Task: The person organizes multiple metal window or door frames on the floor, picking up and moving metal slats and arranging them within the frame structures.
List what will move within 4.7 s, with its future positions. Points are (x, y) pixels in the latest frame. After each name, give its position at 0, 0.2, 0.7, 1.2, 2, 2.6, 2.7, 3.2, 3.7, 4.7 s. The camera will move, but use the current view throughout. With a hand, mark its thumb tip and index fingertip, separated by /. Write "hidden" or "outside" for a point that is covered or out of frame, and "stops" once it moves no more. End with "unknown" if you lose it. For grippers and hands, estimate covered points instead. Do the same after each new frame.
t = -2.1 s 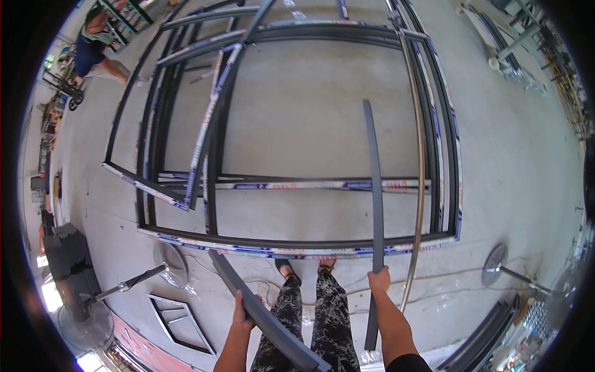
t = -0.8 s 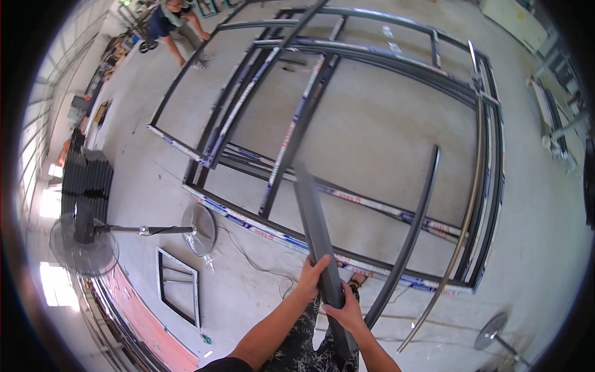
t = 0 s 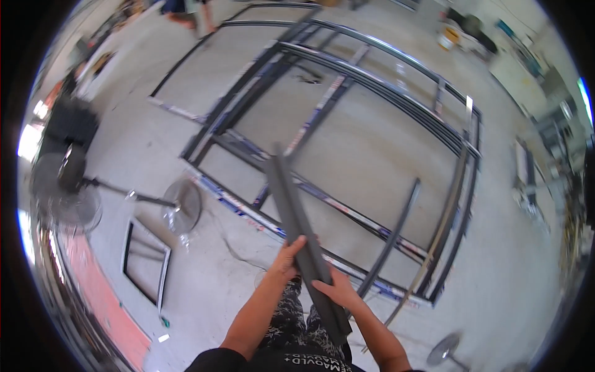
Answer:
bundle of gray metal slats: (306, 246) (290, 240) (375, 249) (426, 234) (434, 117) (458, 89) (465, 85) (457, 57) (444, 37) (459, 42)
short gray metal slat: hidden hidden hidden hidden hidden (452, 95) (458, 93) (471, 66) (464, 48) (480, 45)
left hand: (302, 237)/(311, 236) (295, 238)/(300, 237) (381, 231)/(379, 232) (437, 221)/(433, 221) (437, 106)/(434, 113) (460, 79)/(458, 84) (466, 75)/(464, 80) (452, 42)/(453, 47) (440, 25)/(440, 29) (455, 28)/(453, 31)
right hand: (314, 282)/(318, 262) (297, 284)/(309, 261) (371, 308)/(377, 286) (408, 292)/(410, 276) (437, 142)/(433, 147) (468, 133)/(461, 134) (472, 130)/(466, 132) (484, 81)/(476, 85) (482, 69)/(472, 69) (491, 59)/(480, 57)

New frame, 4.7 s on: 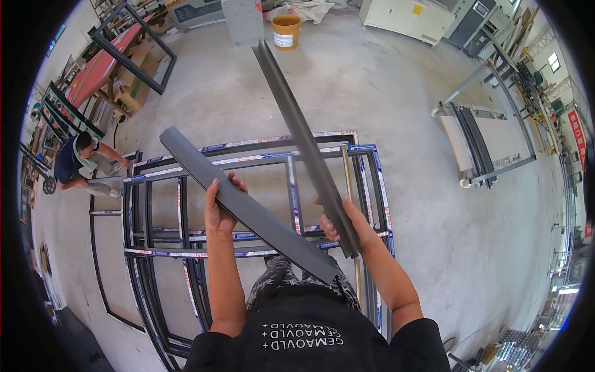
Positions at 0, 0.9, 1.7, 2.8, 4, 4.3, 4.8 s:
bundle of gray metal slats: (247, 210) (284, 207) (387, 176) (397, 156) (354, 173) (352, 185) (353, 183)
short gray metal slat: (308, 149) (448, 232) (450, 229) (432, 212) (367, 200) (370, 201) (371, 197)
left hand: (217, 181)/(223, 173) (274, 173)/(277, 167) (394, 159)/(391, 157) (397, 138)/(399, 139) (358, 172)/(356, 177) (356, 183)/(353, 190) (357, 183)/(352, 189)
right hand: (347, 196)/(316, 204) (482, 239)/(479, 229) (461, 251)/(469, 243) (441, 208)/(435, 209) (374, 212)/(370, 209) (378, 210)/(374, 209) (377, 203)/(374, 204)

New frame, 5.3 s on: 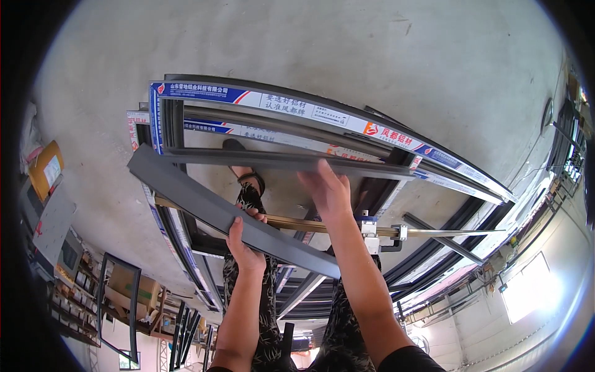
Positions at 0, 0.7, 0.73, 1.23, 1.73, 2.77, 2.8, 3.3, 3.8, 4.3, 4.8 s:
bundle of gray metal slats: (228, 219) (225, 216) (228, 216) (221, 215) (241, 206) (260, 219) (261, 220) (268, 217) (280, 211) (276, 200) (310, 215)
short gray metal slat: (293, 163) (285, 127) (289, 128) (280, 124) (297, 130) (297, 134) (297, 134) (292, 129) (287, 130) stops
left hand: (237, 218)/(242, 204) (233, 216)/(238, 206) (234, 216)/(238, 206) (233, 216)/(237, 206) (247, 214)/(256, 200) (269, 227)/(279, 211) (271, 227)/(281, 212) (278, 225)/(287, 210) (285, 221)/(300, 207) (287, 219)/(300, 204) (312, 240)/(309, 211)
right hand: (324, 160)/(318, 155) (330, 137)/(329, 130) (332, 136)/(330, 130) (333, 133)/(325, 131) (343, 135)/(337, 130) (388, 156)/(406, 127) (392, 153)/(409, 122) (389, 157)/(401, 121) (388, 157)/(405, 122) (307, 268)/(314, 232) (333, 282)/(333, 247)

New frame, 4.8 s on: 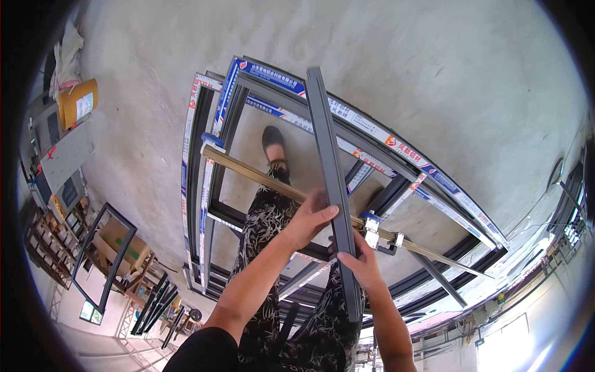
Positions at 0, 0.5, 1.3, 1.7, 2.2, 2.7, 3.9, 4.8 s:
bundle of gray metal slats: (336, 193) (384, 261) (416, 305) (345, 323) (300, 347) (299, 347) (292, 340) (303, 340)
short gray metal slat: hidden hidden hidden hidden (325, 323) (325, 313) (290, 301) (320, 296)
left hand: (335, 208)/(334, 191) (400, 286)/(390, 267) (428, 334)/(420, 306) (354, 338)/(350, 321) (290, 347)/(299, 340) (291, 348)/(295, 338) (293, 343)/(301, 336) (297, 340)/(305, 333)
right hand: (339, 254)/(345, 227) (376, 318)/(398, 287) (434, 328)/(431, 316) (369, 343)/(376, 330) (344, 357)/(345, 351) (331, 330)/(322, 342) (328, 346)/(319, 338) (329, 325)/(325, 319)

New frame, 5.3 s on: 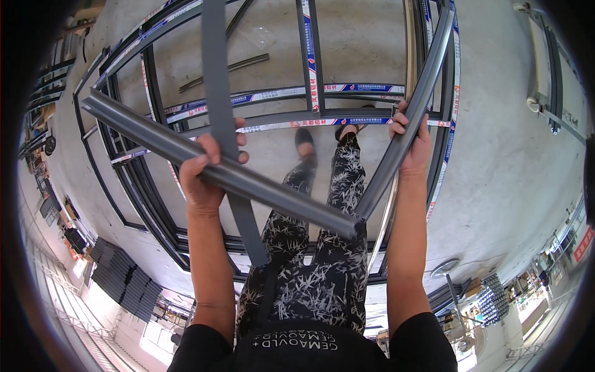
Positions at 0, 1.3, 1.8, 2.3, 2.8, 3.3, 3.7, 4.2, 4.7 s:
bundle of gray metal slats: (226, 172) (243, 83) (254, 91) (255, 99) (253, 105) (252, 104) (251, 101) (262, 114) (276, 120)
short gray metal slat: (413, 116) (357, 80) (317, 52) (317, 54) (319, 55) (322, 59) (322, 59) (319, 57) (314, 52)
left hand: (203, 159)/(215, 162) (255, 86)/(246, 71) (260, 82)/(261, 83) (260, 92)/(262, 95) (259, 101)/(260, 104) (259, 101)/(261, 103) (259, 99)/(260, 102) (270, 116)/(270, 117) (287, 125)/(292, 131)
right hand: (427, 113)/(411, 98) (362, 76)/(353, 82) (322, 52)/(321, 53) (319, 54)/(322, 50) (317, 52)/(320, 50) (331, 84)/(341, 80) (345, 87)/(346, 86) (315, 118)/(319, 115) (315, 105)/(318, 114)

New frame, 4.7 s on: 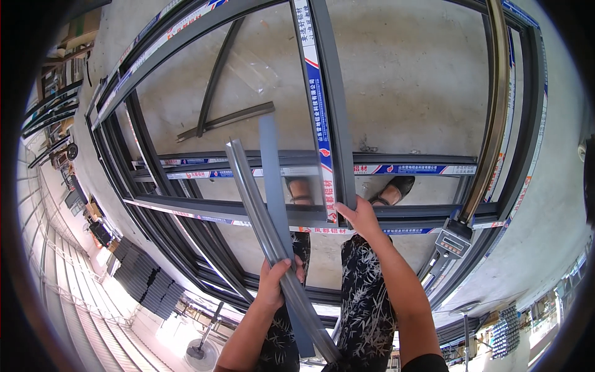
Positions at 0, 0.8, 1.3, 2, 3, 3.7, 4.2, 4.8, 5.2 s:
bundle of gray metal slats: (275, 246) (277, 223) (292, 209) (316, 208) (297, 207) (298, 196) (285, 201) (326, 178) (329, 166)
short gray metal slat: (338, 107) (330, 102) (336, 119) (382, 97) (348, 85) (295, 136) (283, 174) (315, 141) (309, 133)
left hand: (288, 261)/(297, 261) (291, 237)/(289, 225) (305, 222)/(299, 215) (334, 228)/(317, 217) (315, 224)/(298, 216) (317, 218)/(311, 211) (287, 207)/(295, 202) (223, 128)/(209, 120) (232, 124)/(212, 111)
right hand: (336, 203)/(341, 205) (326, 204)/(338, 197) (355, 206)/(365, 189) (380, 216)/(383, 210) (345, 188)/(356, 187) (339, 241)/(356, 229) (288, 272)/(306, 231) (308, 228)/(330, 208) (303, 227)/(328, 209)

